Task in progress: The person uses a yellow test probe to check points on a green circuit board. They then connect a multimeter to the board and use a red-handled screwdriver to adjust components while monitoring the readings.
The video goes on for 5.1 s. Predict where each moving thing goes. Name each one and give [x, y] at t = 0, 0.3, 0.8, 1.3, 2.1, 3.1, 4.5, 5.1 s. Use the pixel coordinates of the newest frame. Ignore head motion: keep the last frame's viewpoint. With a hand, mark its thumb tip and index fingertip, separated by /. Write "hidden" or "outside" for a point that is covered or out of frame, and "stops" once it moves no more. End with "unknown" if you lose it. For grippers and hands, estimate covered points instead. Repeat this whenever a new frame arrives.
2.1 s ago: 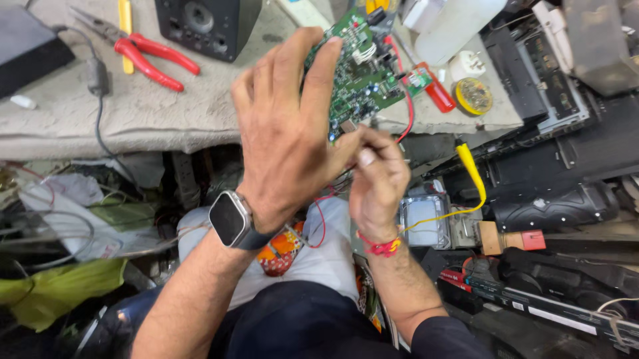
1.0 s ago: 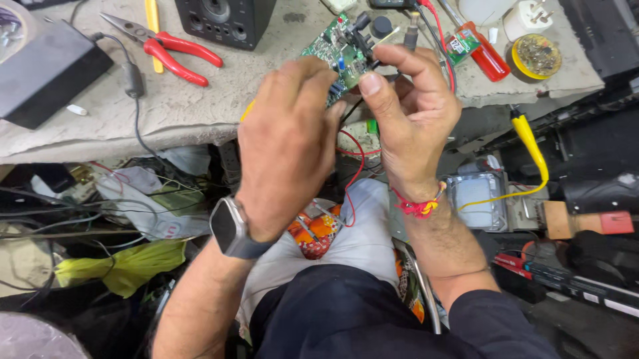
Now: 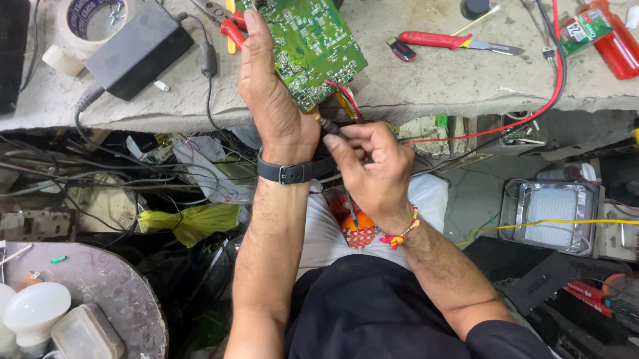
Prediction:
green circuit board: [308, 48] [303, 56] [290, 66] [273, 67] [267, 77] [267, 89] stops
black barrel power plug with cable: [332, 129] [319, 129] [302, 134] [295, 135] [290, 144] [297, 148] stops
left hand: [245, 24]/[262, 7] [234, 38]/[264, 15] [225, 55]/[246, 28] [216, 76]/[240, 49] [215, 90]/[237, 66] [221, 97]/[240, 82] stops
right hand: [331, 140]/[345, 133] [321, 142]/[336, 137] [301, 145]/[318, 140] [297, 146]/[311, 140] [295, 152]/[305, 146] [299, 154]/[301, 142] stops

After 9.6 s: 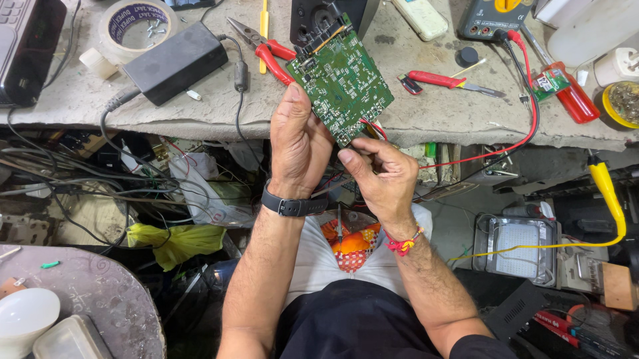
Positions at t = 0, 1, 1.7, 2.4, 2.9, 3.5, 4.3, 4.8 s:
green circuit board: [339, 82] [340, 82] [335, 94] [345, 107] [341, 112] [345, 115] [364, 105] [377, 102]
black barrel power plug with cable: [350, 148] [350, 148] [350, 156] [358, 165] [355, 168] [361, 174] [397, 206] [457, 273]
left hand: [294, 91]/[319, 72] [294, 90]/[319, 71] [292, 105]/[314, 93] [308, 121]/[321, 101] [325, 138]/[320, 104] [325, 139]/[322, 108] [338, 129]/[335, 97] [351, 120]/[351, 90]
right hand: [345, 154]/[354, 142] [345, 154]/[354, 141] [343, 164]/[357, 148] [353, 171]/[365, 154] [352, 173]/[360, 156] [359, 179]/[365, 161] [396, 209]/[401, 189] [460, 273]/[461, 265]

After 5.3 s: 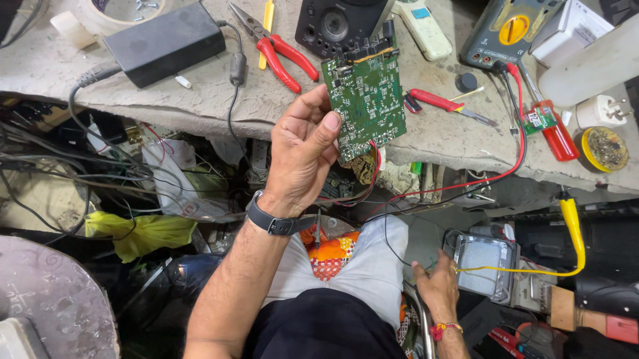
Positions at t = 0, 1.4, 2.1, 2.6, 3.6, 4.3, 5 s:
green circuit board: [365, 100] [418, 121] [435, 122] [434, 125] [431, 124] [446, 136] [423, 114]
left hand: [334, 119]/[335, 87] [402, 106]/[404, 79] [424, 102]/[430, 89] [425, 104]/[431, 87] [421, 105]/[431, 86] [428, 149]/[438, 117] [444, 157]/[442, 105]
right hand: [416, 264]/[444, 249] [440, 108]/[455, 83] [452, 117]/[469, 93] [453, 120]/[471, 94] [451, 117]/[469, 91] [450, 134]/[471, 109] [421, 110]/[425, 91]

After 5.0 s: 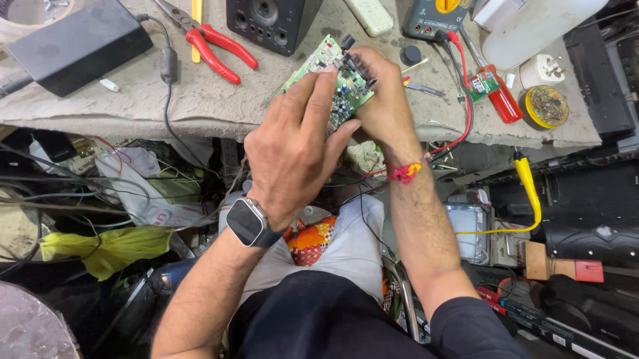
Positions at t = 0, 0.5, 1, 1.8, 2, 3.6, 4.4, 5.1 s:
green circuit board: [332, 85] [324, 70] [313, 90] [303, 78] [300, 76] [310, 62] [304, 57] [301, 34]
black barrel power plug with cable: hidden hidden hidden hidden hidden [404, 200] [354, 113] [349, 92]
left hand: [352, 126]/[330, 72] [359, 121]/[340, 58] [309, 73]/[308, 33] [289, 67]/[293, 23] [283, 61]/[288, 23] [282, 34]/[282, 18] [274, 35]/[283, 8] [285, 25]/outside
right hand: [340, 82]/[339, 62] [361, 87]/[365, 57] [336, 61]/[330, 50] [323, 50]/[317, 39] [320, 45]/[317, 33] [395, 201]/[398, 194] [348, 118]/[362, 107] [350, 96]/[355, 89]

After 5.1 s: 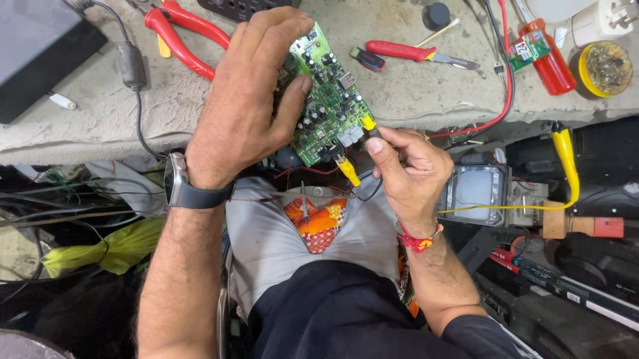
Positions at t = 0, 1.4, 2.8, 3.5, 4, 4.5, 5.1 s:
left hand: [301, 84]/[301, 28] [304, 76]/[305, 12] [300, 75]/[302, 13] [299, 76]/[301, 13] [298, 78]/[300, 16] [297, 79]/[301, 16] [297, 78]/[295, 23]

